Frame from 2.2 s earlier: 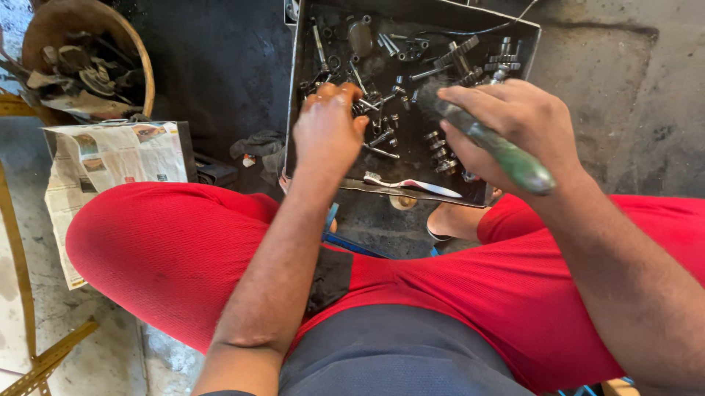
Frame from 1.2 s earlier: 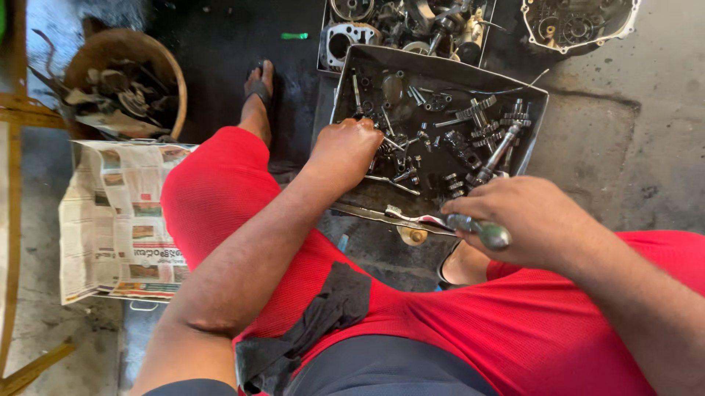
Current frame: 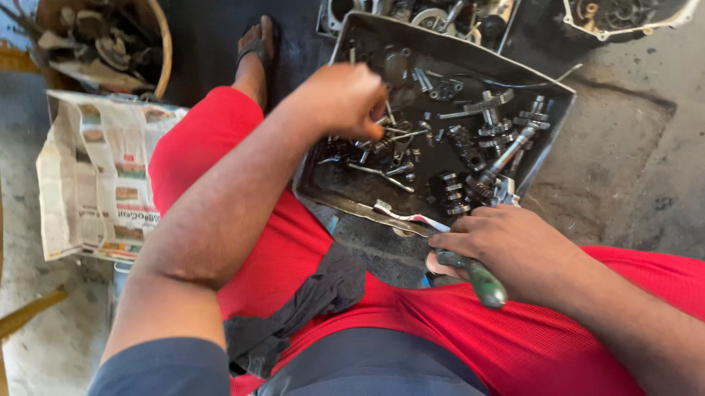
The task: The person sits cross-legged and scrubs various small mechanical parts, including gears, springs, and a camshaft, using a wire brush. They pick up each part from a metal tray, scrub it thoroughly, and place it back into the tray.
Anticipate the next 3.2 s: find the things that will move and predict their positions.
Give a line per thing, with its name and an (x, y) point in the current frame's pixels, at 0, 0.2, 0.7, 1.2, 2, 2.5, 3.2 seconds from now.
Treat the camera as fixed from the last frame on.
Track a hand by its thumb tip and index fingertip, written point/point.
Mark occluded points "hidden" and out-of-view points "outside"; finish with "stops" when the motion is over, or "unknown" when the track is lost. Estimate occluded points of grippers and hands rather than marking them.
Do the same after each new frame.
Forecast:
green-handled brush: (468, 270) (481, 269) (485, 259) (485, 260) (476, 269) (472, 274) (463, 274)
left hand: (373, 134)/(369, 117) (393, 72)/(394, 60) (350, 119)/(355, 122) (371, 129)/(382, 130) (334, 142)/(335, 142) (324, 137)/(323, 138) (328, 147)/(324, 145)
right hand: (460, 270)/(429, 240) (467, 273)/(432, 240) (462, 263)/(429, 230) (460, 267)/(429, 231) (450, 275)/(418, 238) (436, 290)/(420, 245) (453, 283)/(424, 249)

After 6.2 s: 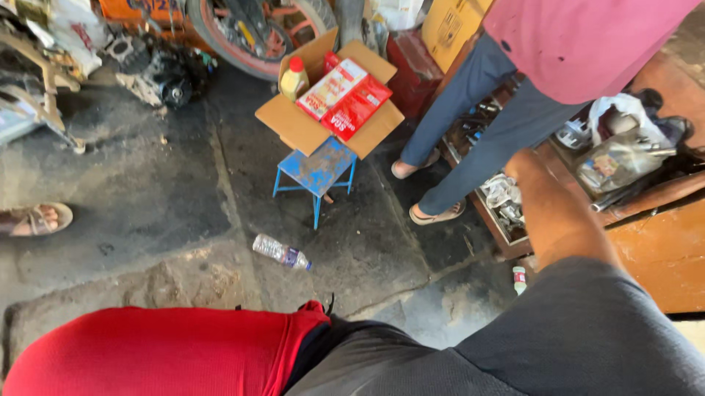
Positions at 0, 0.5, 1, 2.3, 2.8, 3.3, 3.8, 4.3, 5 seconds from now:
right hand: (497, 177)/(513, 150) (374, 298)/(369, 290) (76, 311)/(76, 313) unknown

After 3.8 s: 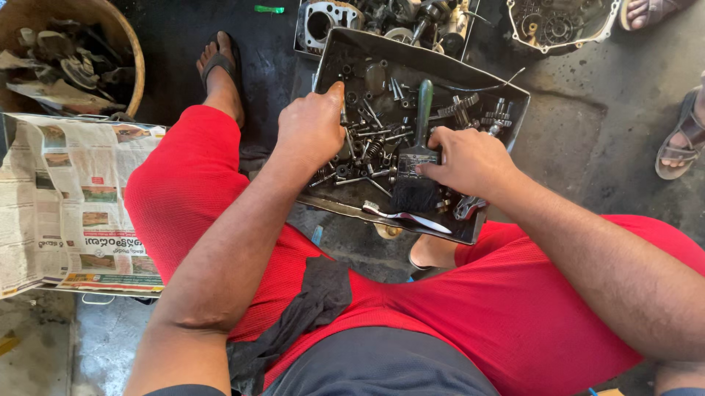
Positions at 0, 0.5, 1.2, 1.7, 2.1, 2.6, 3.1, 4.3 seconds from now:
small metal shaft with lever arm: hidden (377, 135) (393, 161) (391, 160) (393, 164) (364, 143) (385, 142) (344, 134)
left hand: (337, 122)/(340, 87) (378, 147)/(389, 83) (381, 164)/(415, 116) (386, 165)/(405, 110) (389, 167)/(410, 117) (381, 133)/(387, 106) (379, 127)/(387, 103) (333, 104)/(346, 111)
right hand: (421, 168)/(437, 146) (410, 156)/(404, 133) (406, 191)/(413, 167) (409, 177)/(406, 162) (410, 172)/(409, 167) (407, 170)/(424, 154) (403, 161)/(409, 141) (428, 110)/(430, 118)

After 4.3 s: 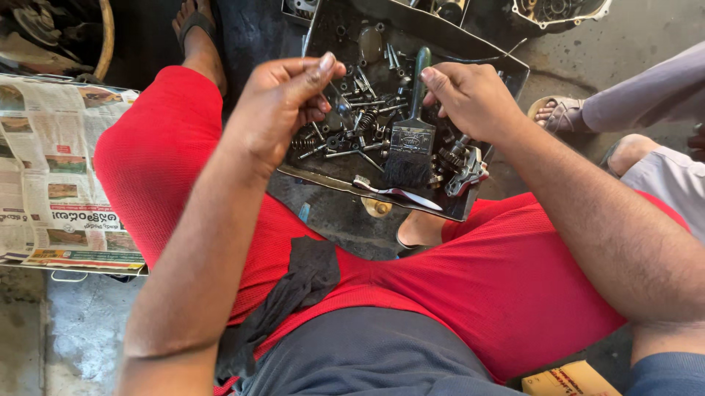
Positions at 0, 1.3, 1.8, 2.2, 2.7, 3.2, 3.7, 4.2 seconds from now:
green-handled brush: (414, 122) (432, 152) (432, 144) (439, 143) (439, 145) (419, 170) (436, 145) (415, 151)
small metal shaft with lever arm: (337, 99) (335, 128) (356, 110) hidden hidden hidden hidden (347, 115)
left hand: (327, 64)/(340, 73) (317, 70)/(345, 89) (328, 53)/(390, 92) (334, 56)/(399, 72) (320, 63)/(381, 90) (324, 69)/(392, 94) (328, 62)/(395, 100) (339, 62)/(362, 75)
right hand: (427, 78)/(428, 88) (415, 162)/(407, 130) (395, 137)/(392, 102) (404, 132)/(411, 100) (403, 136)/(397, 108) (395, 144)/(390, 114) (398, 137)/(395, 109) (407, 160)/(403, 136)

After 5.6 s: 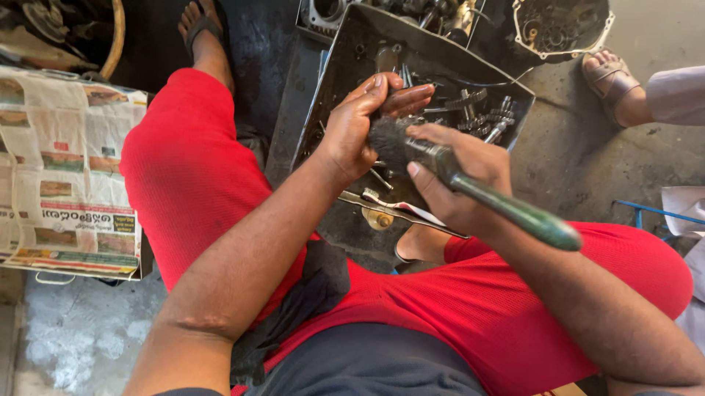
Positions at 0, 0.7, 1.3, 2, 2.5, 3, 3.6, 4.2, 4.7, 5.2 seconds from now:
green-handled brush: (463, 181) (441, 171) (461, 186) (440, 178) (451, 174) (461, 153) (427, 148) stops
small metal shaft with lever arm: (380, 108) (374, 118) (380, 121) (365, 124) (365, 136) (373, 145) (388, 144) (419, 123) (413, 134) (423, 146)
left hand: (381, 76)/(399, 86) (371, 75)/(390, 93) (376, 81)/(394, 102) (363, 67)/(380, 96) (381, 80)/(386, 103) (375, 87)/(373, 116) (347, 67)/(362, 101) (390, 112)/(413, 137) (404, 127)/(408, 153) (418, 138)/(417, 166)
right hand: (419, 161)/(420, 127) (409, 166)/(407, 131) (414, 171)/(410, 141) (409, 170)/(398, 137) (418, 173)/(403, 141) (433, 162)/(423, 129) (426, 143)/(424, 127) (460, 105)/(449, 106) (421, 146)/(424, 125) (430, 154)/(431, 140)

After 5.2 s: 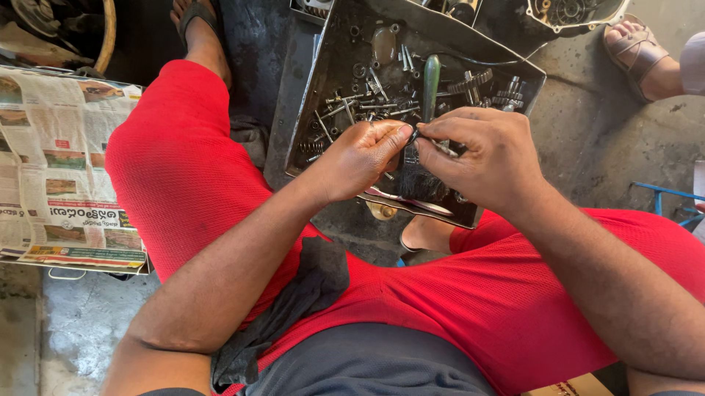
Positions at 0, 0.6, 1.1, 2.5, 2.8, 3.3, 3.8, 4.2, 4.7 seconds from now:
small metal shaft with lever arm: (414, 134) (416, 139) (412, 136) (239, 40) (204, 63) (229, 14) (251, 28) (247, 17) (259, 2)
left hand: (410, 125)/(411, 155) (409, 131)/(421, 145) (395, 114)/(408, 139) (218, 46)/(239, 54) (185, 20)/(203, 30) (198, 15)/(219, 23) (221, 31)/(248, 44) (220, 26)/(247, 39) (236, 19)/(263, 21)
right hand: (421, 143)/(422, 128) (431, 142)/(434, 131) (438, 123)/(433, 135) (574, 122)/(559, 124) (459, 181)/(454, 165) (458, 152)/(460, 143) (425, 114)/(421, 123) (419, 111)/(418, 118) (477, 71)/(473, 76)

